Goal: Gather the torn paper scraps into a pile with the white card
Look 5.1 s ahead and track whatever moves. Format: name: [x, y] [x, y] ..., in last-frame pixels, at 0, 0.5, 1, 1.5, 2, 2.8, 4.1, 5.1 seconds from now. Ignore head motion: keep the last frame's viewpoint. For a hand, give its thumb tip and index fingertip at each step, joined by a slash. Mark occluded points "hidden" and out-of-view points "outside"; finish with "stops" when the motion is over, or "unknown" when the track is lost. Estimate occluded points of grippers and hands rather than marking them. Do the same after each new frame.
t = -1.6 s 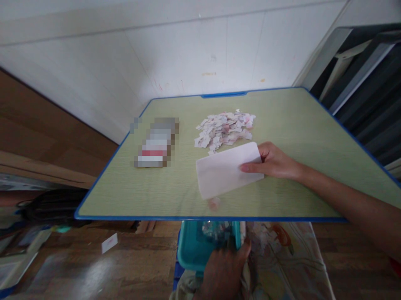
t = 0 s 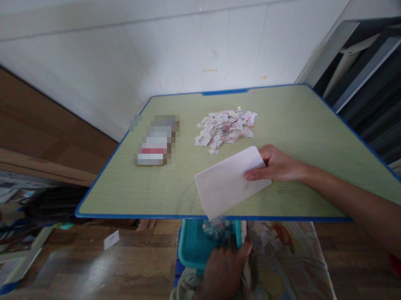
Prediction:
white plastic card: [232, 182] [251, 133] [267, 120] [266, 121] [265, 122] [262, 127] [253, 148] [232, 176]
right hand: [250, 179]/[240, 176] [267, 135]/[260, 130] [279, 120]/[276, 114] [278, 120]/[274, 116] [276, 121]/[272, 116] [274, 124]/[270, 119] [262, 144]/[257, 141] [247, 171]/[237, 166]

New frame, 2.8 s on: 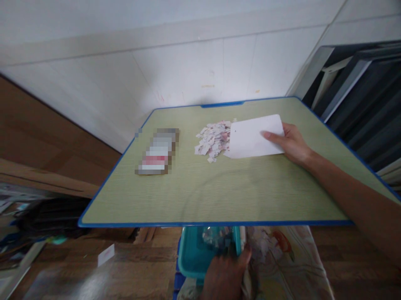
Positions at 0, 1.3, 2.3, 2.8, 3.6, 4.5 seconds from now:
white plastic card: [256, 137] [248, 156] [229, 183] [231, 178] [232, 178] [236, 173]
left hand: [239, 268]/[249, 248] [239, 268]/[249, 248] [239, 267]/[250, 247] [236, 275]/[249, 244] [240, 278]/[259, 252] outside/[264, 293]
right hand: [267, 134]/[264, 130] [257, 152]/[252, 150] [243, 178]/[234, 173] [244, 175]/[235, 170] [245, 173]/[234, 168] [247, 169]/[238, 164]

